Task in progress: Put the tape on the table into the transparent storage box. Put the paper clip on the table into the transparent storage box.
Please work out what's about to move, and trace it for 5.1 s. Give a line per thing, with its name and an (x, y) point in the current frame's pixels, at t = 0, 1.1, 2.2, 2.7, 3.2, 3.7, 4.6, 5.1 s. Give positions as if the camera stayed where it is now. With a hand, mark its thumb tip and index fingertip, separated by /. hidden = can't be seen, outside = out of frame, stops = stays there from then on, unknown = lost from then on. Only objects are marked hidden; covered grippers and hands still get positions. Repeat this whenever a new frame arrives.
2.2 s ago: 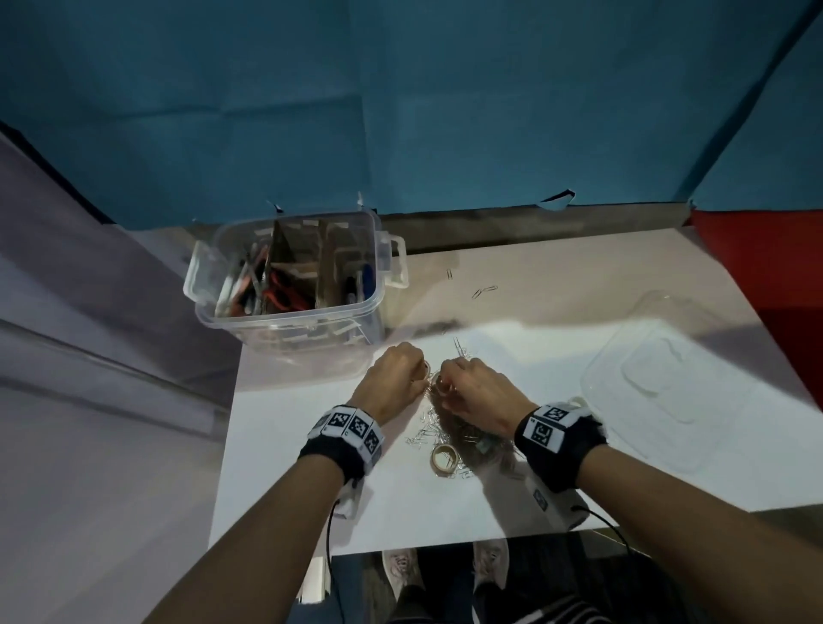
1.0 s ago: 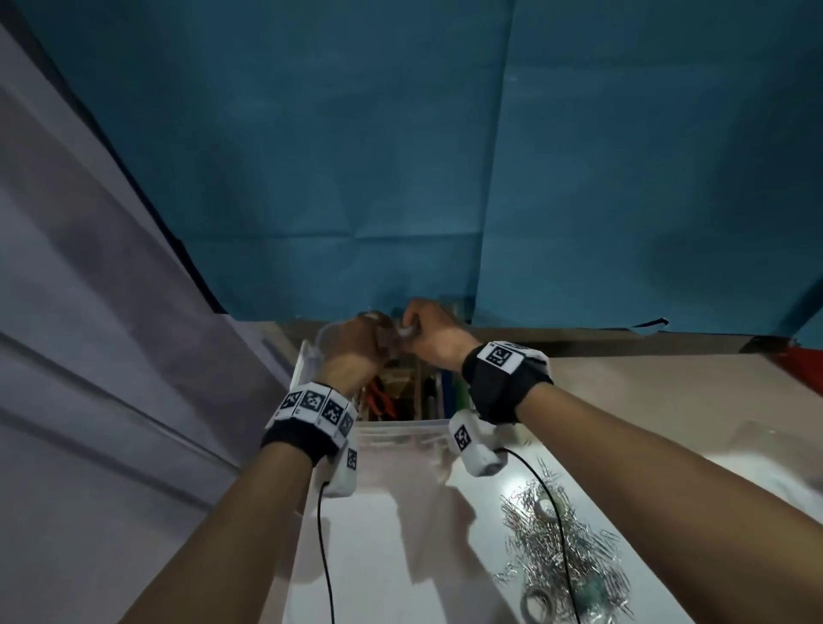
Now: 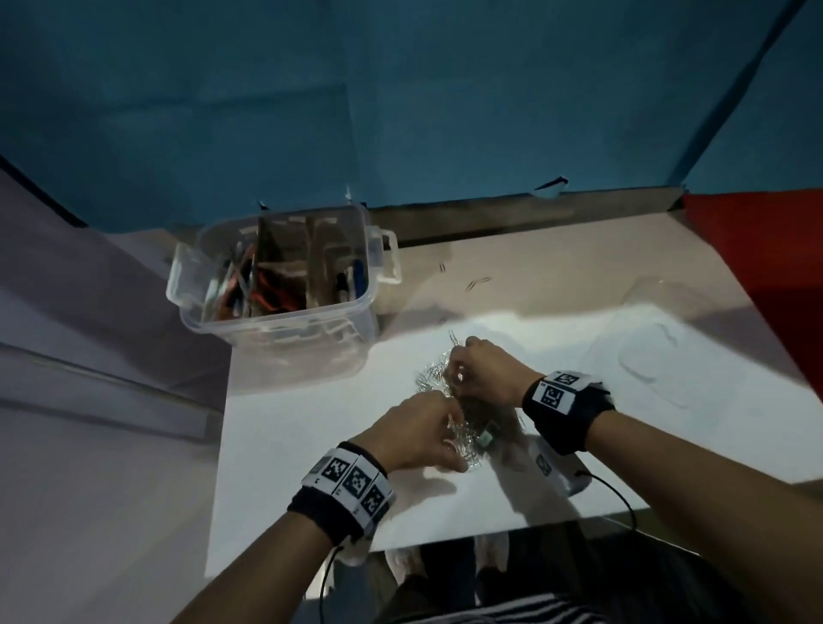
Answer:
left hand: (464, 466)/(457, 435) (494, 441)/(503, 438) (290, 237)/(287, 210) (429, 296)/(438, 303) (436, 339)/(446, 323) (447, 301)/(454, 279) (396, 450)/(387, 421) (466, 431)/(435, 376)
right hand: (457, 390)/(455, 380) (579, 389)/(575, 387) (278, 218)/(287, 215) (478, 251)/(466, 258) (471, 306)/(464, 297) (513, 307)/(513, 319) (517, 369)/(498, 354) (477, 413)/(483, 384)

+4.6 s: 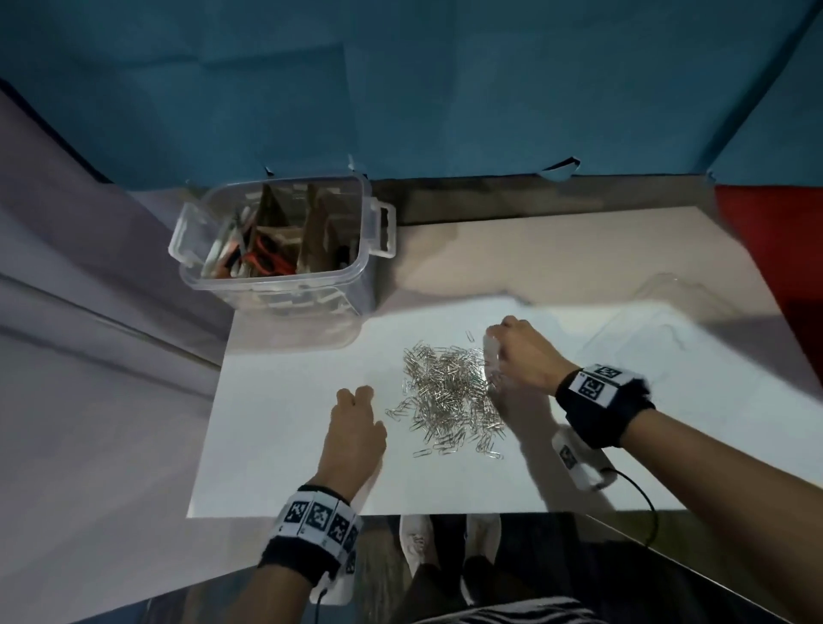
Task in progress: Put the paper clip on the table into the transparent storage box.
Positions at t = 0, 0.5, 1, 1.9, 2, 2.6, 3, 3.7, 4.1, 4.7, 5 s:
pile of paper clips: (449, 395) (444, 397) (445, 397) (445, 397) (445, 397) (445, 397) (432, 400) (454, 401) stops
bunch of paper clips: hidden hidden hidden hidden hidden hidden hidden (448, 356) (417, 266) hidden hidden
left hand: (375, 422)/(371, 393) (446, 411)/(424, 355) (426, 343)/(431, 329) (274, 189)/(278, 191) (263, 194)/(270, 195) (377, 332)/(384, 338) (400, 382)/(412, 363) (428, 363)/(433, 359) (403, 276)/(404, 269) (267, 190)/(273, 189) (301, 200)/(312, 208)
right hand: (507, 355)/(490, 339) (459, 395)/(471, 367) (474, 338)/(468, 332) (290, 191)/(282, 193) (303, 195)/(289, 193) (434, 318)/(435, 329) (471, 375)/(446, 360) (473, 355)/(465, 359) (434, 267)/(434, 265) (290, 183)/(287, 177) (340, 190)/(334, 198)

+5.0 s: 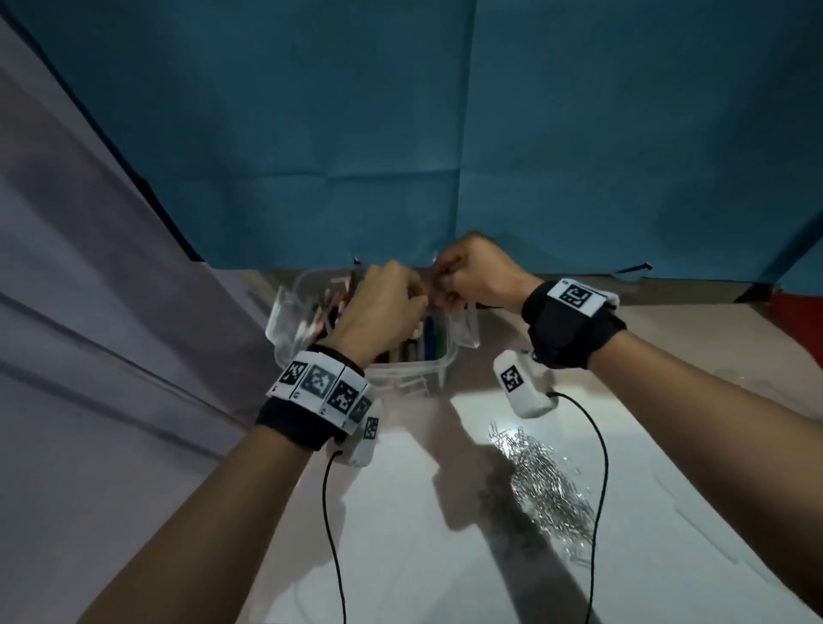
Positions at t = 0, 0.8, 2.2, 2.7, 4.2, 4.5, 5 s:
bunch of paper clips: hidden hidden hidden hidden (520, 434) (483, 346) hidden
left hand: (413, 300)/(422, 307) (509, 480)/(494, 467) (358, 271)/(359, 272) (462, 334)/(475, 338) (499, 445)/(503, 453) (475, 347)/(480, 345) (360, 272)/(361, 257)
right hand: (446, 290)/(441, 297) (554, 479)/(552, 461) (387, 269)/(382, 267) (492, 328)/(493, 343) (548, 439)/(543, 442) (504, 344)/(502, 348) (385, 272)/(383, 266)

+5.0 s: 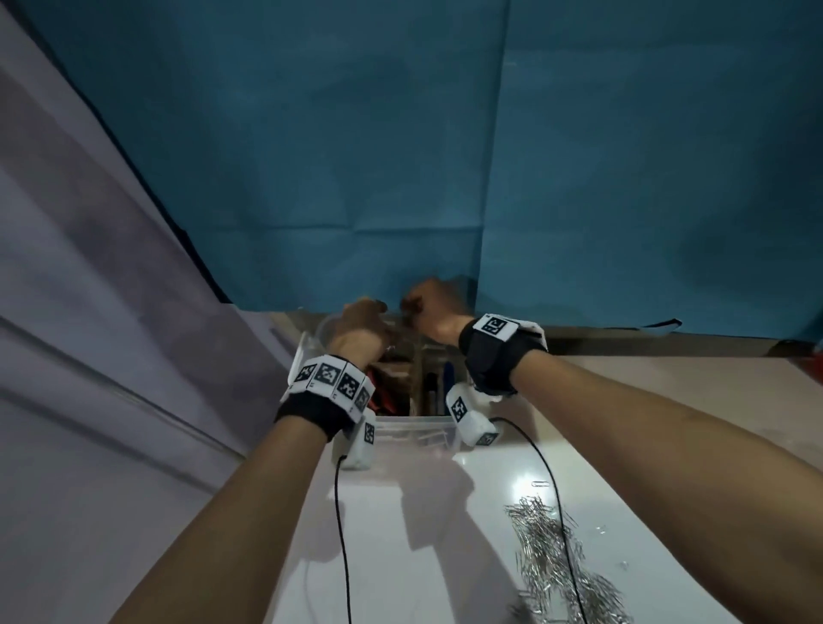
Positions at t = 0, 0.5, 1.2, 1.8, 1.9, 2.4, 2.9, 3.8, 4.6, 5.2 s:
pile of paper clips: (559, 566) (559, 566) (567, 591) (569, 594) (569, 594) (569, 594) (569, 594) (567, 613) (574, 600) (574, 600)
bunch of paper clips: hidden hidden hidden (551, 519) (553, 509) (469, 374) hidden hidden hidden hidden
bunch of paper clips: hidden hidden hidden hidden hidden hidden hidden hidden (546, 521) (461, 359)
left hand: (381, 321)/(383, 305) (535, 428)/(529, 432) (544, 563)/(514, 525) (529, 528)/(535, 524) (525, 515)/(534, 513) (455, 380)/(454, 367) (382, 340)/(386, 335) (529, 564)/(543, 553) (527, 522)/(532, 523) (443, 355)/(439, 345)
right hand: (406, 321)/(405, 315) (529, 382)/(528, 392) (586, 542)/(594, 548) (583, 529)/(574, 530) (578, 515)/(571, 507) (486, 372)/(489, 364) (420, 333)/(414, 339) (574, 560)/(555, 546) (573, 523)/(562, 525) (485, 368)/(483, 358)

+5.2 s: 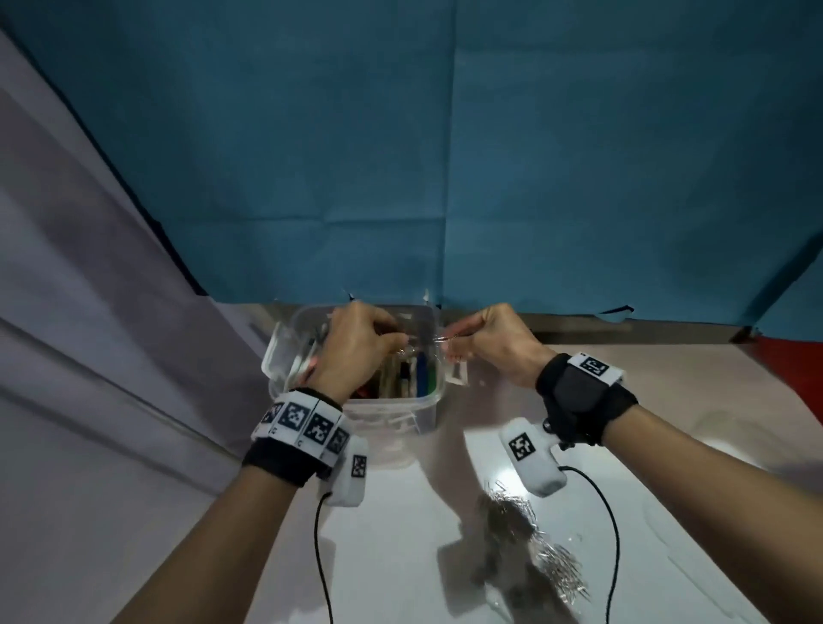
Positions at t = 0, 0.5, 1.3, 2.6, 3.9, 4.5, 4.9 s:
pile of paper clips: (534, 551) (534, 551) (534, 551) (534, 551) (534, 551) (515, 562) (520, 565)
bunch of paper clips: hidden hidden (501, 488) (488, 407) hidden hidden hidden
left hand: (408, 338)/(405, 329) (356, 314)/(360, 307) (492, 502)/(495, 487) (480, 412)/(484, 416) (446, 362)/(450, 373) (496, 548)/(496, 534) (488, 600)/(488, 571)
right hand: (447, 351)/(447, 341) (382, 319)/(373, 308) (514, 495)/(506, 490) (496, 418)/(494, 413) (470, 367)/(462, 378) (542, 544)/(529, 536) (571, 585)/(556, 556)

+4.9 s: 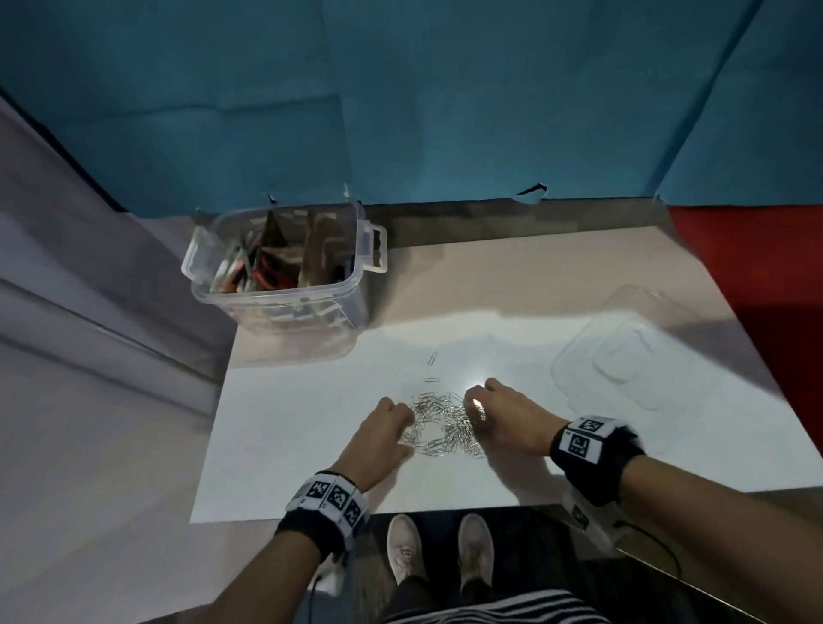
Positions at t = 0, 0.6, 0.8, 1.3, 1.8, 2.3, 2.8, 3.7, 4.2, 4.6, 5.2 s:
bunch of paper clips: hidden (438, 380) (431, 366) (303, 213) hidden hidden hidden hidden hidden hidden hidden
bunch of paper clips: hidden hidden hidden hidden hidden hidden hidden (428, 381) (376, 278) (278, 202) hidden
left hand: (410, 450)/(411, 428) (420, 390)/(430, 391) (412, 369)/(420, 372) (291, 222)/(294, 217) (281, 229)/(294, 230) (407, 362)/(407, 352) (429, 425)/(416, 395) (422, 390)/(426, 381) (370, 291)/(375, 289) (277, 212)/(274, 221) (360, 252)/(368, 262)
right hand: (480, 431)/(470, 412) (457, 389)/(453, 397) (454, 361)/(446, 364) (324, 212)/(323, 209) (334, 222)/(324, 219) (433, 352)/(434, 356) (455, 406)/(455, 397) (443, 385)/(448, 389) (390, 275)/(386, 274) (294, 202)/(294, 201) (371, 255)/(365, 263)

